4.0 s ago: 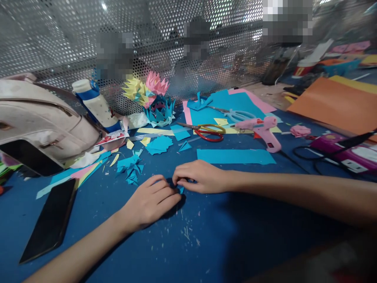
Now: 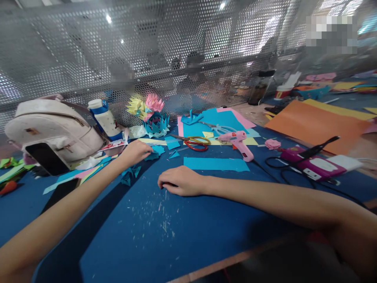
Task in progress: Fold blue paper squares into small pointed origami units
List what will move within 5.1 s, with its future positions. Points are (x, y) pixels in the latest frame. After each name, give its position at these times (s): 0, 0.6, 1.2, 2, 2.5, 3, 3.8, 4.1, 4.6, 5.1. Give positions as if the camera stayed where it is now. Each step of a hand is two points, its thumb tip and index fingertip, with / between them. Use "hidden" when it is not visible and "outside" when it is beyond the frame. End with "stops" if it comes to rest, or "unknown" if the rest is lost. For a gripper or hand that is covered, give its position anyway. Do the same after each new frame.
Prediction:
blue paper square: (155, 156) (148, 174) (153, 187) (152, 185) (150, 188) (152, 185) stops
right hand: (166, 186)/(162, 189) (160, 169)/(160, 173) (162, 184)/(164, 186) (160, 183)/(162, 183) (163, 193)/(160, 194) stops

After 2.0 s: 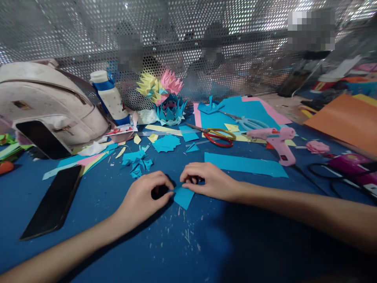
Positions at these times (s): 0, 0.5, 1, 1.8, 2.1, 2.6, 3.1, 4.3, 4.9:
left hand: (172, 191)/(173, 194) (172, 194)/(181, 198) (172, 205)/(181, 204) (175, 201)/(179, 203) (175, 201)/(180, 203) (174, 203)/(181, 204) (171, 207)/(180, 204) (176, 225)/(186, 210) (176, 225)/(187, 209)
right hand: (182, 185)/(183, 185) (189, 201)/(183, 200) (190, 201)/(184, 201) (190, 199)/(184, 201) (190, 200)/(185, 200) (191, 200)/(185, 200) (191, 199)/(186, 201) (191, 200)/(185, 202) (208, 197)/(208, 200)

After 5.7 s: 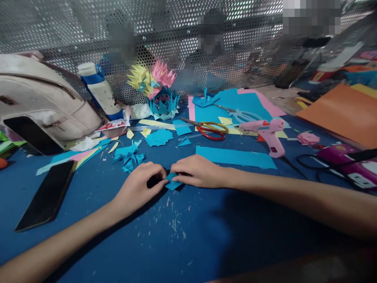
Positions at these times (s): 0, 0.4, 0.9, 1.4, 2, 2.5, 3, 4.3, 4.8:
blue paper square: (173, 182) (172, 177) (165, 174) (166, 174) (164, 173) (164, 172) (164, 171) (162, 172) (160, 174)
left hand: (167, 177)/(165, 181) (166, 175)/(164, 177) (159, 170)/(158, 172) (157, 173)/(165, 173) (155, 180)/(164, 178) (154, 177)/(164, 179) (155, 177)/(167, 178) (157, 195)/(164, 179) unknown
right hand: (172, 180)/(176, 180) (175, 177)/(180, 177) (170, 169)/(171, 168) (174, 167)/(166, 172) (173, 168)/(166, 172) (173, 166)/(166, 173) (172, 168)/(166, 174) (172, 166)/(167, 174) (171, 176)/(163, 174)

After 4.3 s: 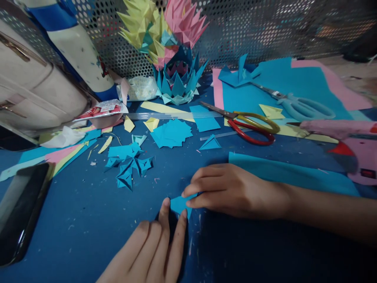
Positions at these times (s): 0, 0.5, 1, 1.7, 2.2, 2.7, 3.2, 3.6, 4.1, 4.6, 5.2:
blue paper square: (182, 204) (178, 206) (183, 203) (183, 208) (187, 203) (194, 207) (194, 203) (196, 206) (190, 212) (194, 210) (193, 212)
right hand: (205, 207)/(189, 208) (197, 217)/(181, 205) (210, 207)/(210, 207) (196, 219)/(189, 196) (192, 218)/(182, 194) (196, 197)/(190, 193) (197, 187)/(200, 195) (198, 189)/(207, 195) (197, 211)/(204, 206) (199, 191)/(194, 201) (202, 198)/(194, 208)

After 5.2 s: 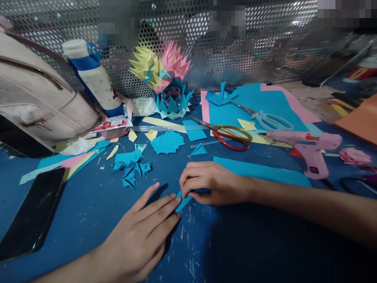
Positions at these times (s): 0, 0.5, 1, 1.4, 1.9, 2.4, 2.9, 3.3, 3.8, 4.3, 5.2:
left hand: (161, 230)/(182, 216) (162, 233)/(183, 217) (162, 233)/(183, 217) (161, 234)/(183, 217) (164, 235)/(184, 219) (170, 239)/(184, 220) (172, 237)/(185, 216) (176, 242)/(187, 217) (174, 238)/(185, 216) (174, 238)/(185, 217) (174, 244)/(185, 222)
right hand: (190, 191)/(184, 198) (189, 193)/(183, 199) (189, 193)/(184, 199) (189, 193)/(183, 199) (189, 192)/(183, 199) (189, 192)/(183, 199) (189, 192)/(182, 199) (189, 192)/(182, 198) (191, 189)/(182, 197) (190, 190)/(181, 197) (195, 190)/(186, 190)

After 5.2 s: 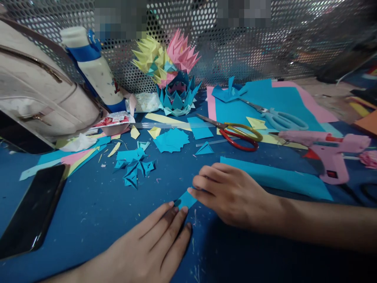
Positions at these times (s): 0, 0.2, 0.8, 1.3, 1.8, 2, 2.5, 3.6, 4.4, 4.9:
left hand: (179, 251)/(191, 227) (179, 255)/(190, 229) (182, 254)/(191, 231) (176, 219)/(190, 202) (188, 198)/(184, 195) (183, 192)/(177, 197) (180, 198)/(185, 199) (169, 205)/(182, 202) (174, 208)/(183, 208) (176, 228)/(184, 212)
right hand: (202, 193)/(192, 192) (204, 192)/(196, 195) (191, 201)/(173, 204) (192, 201)/(190, 190) (192, 198)/(194, 193) (194, 195)/(209, 196) (194, 188)/(190, 188) (196, 213)/(188, 201) (197, 211)/(188, 203) (192, 212)/(180, 203)

